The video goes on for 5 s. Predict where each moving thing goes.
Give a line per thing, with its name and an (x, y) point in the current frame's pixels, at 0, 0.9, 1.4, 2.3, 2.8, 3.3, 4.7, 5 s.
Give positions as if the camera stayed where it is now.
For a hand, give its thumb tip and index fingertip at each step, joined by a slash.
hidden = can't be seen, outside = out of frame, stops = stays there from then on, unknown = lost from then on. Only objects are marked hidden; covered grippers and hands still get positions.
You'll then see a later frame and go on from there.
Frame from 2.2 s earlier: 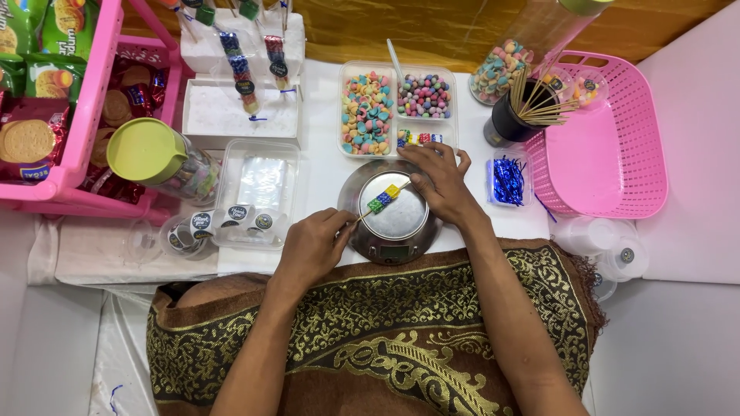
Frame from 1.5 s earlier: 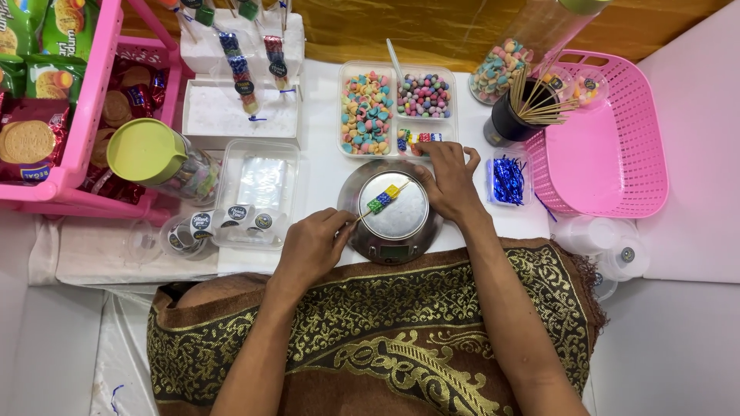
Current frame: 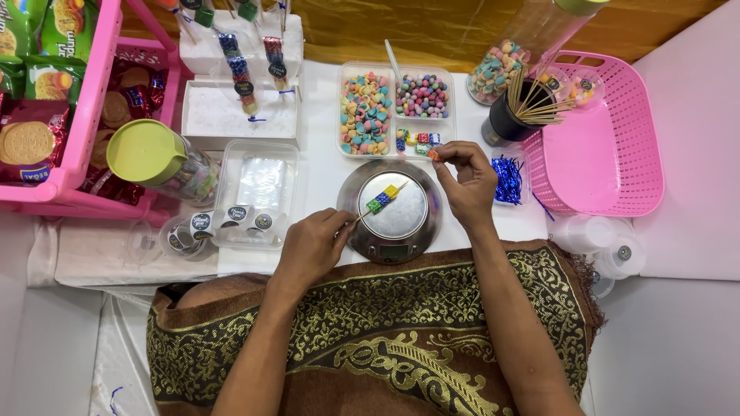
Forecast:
orange cube candy: (434, 154) (408, 174) (407, 177) (403, 182) (401, 182) (399, 188) (404, 194) (403, 195)
right hand: (432, 159)/(439, 153) (411, 174)/(414, 168) (409, 175)/(412, 174) (407, 175)/(413, 180) (404, 176)/(410, 181) (401, 180)/(407, 187) (408, 196)/(406, 187) (407, 198)/(405, 191)

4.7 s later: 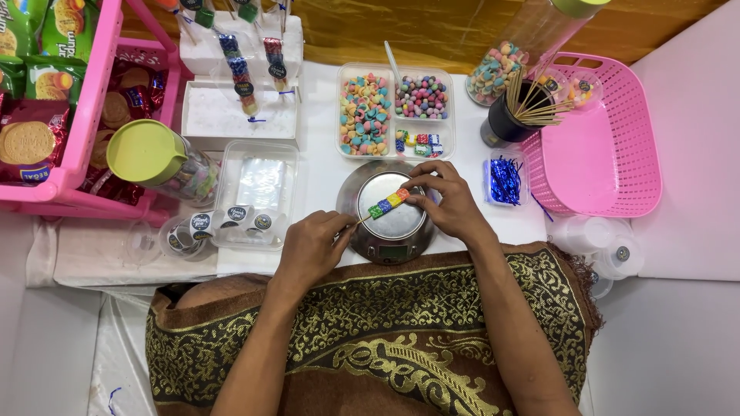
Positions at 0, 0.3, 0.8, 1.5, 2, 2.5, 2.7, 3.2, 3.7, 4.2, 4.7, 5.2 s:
right hand: (406, 197)/(404, 187) (406, 199)/(403, 191) (413, 197)/(410, 175) (422, 167)/(425, 151) (419, 161)/(415, 147) (419, 161)/(422, 146) (416, 160)/(427, 143) (413, 166)/(427, 139) (416, 165)/(418, 146) (416, 164)/(419, 148) (417, 160)/(421, 143) (412, 168)/(417, 149)

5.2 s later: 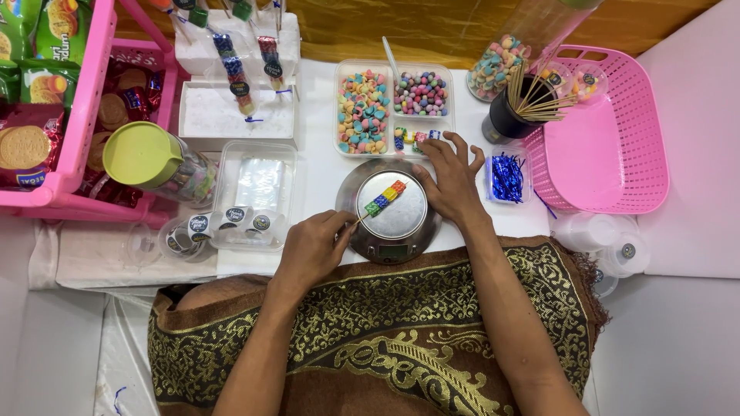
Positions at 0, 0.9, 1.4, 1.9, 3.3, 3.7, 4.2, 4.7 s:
red cube candy: (421, 136) hidden hidden hidden (417, 177) (411, 180) stops
right hand: (413, 166)/(418, 146) (416, 166)/(421, 146) (424, 164)/(423, 149) (425, 165)/(425, 149) (423, 183)/(420, 172) (416, 188)/(411, 180) stops

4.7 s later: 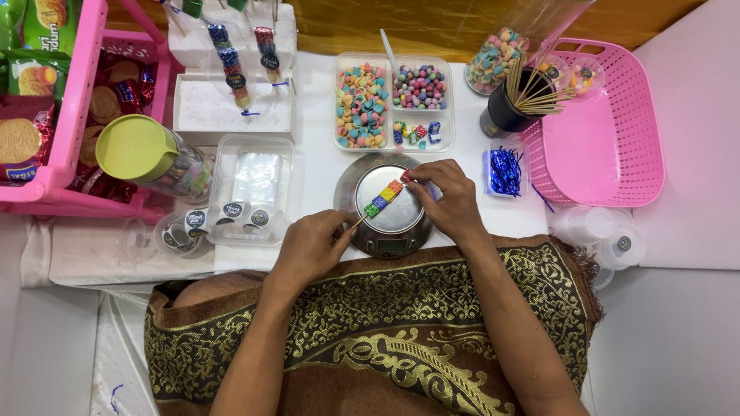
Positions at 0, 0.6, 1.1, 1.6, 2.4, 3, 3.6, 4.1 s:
orange cube candy: (395, 186) (395, 185) (395, 185) (394, 187) (399, 183) (402, 186) (411, 186) (409, 186)
red cube candy: (407, 177) (403, 178) (404, 180) (402, 180) (408, 177) (412, 179) (422, 180) (421, 180)
left hand: (347, 231)/(352, 226) (348, 231)/(353, 224) (348, 230)/(353, 226) (347, 228)/(353, 225) (352, 225)/(355, 216) (352, 222)/(353, 217) (355, 213)/(355, 211) (353, 216)/(355, 211)

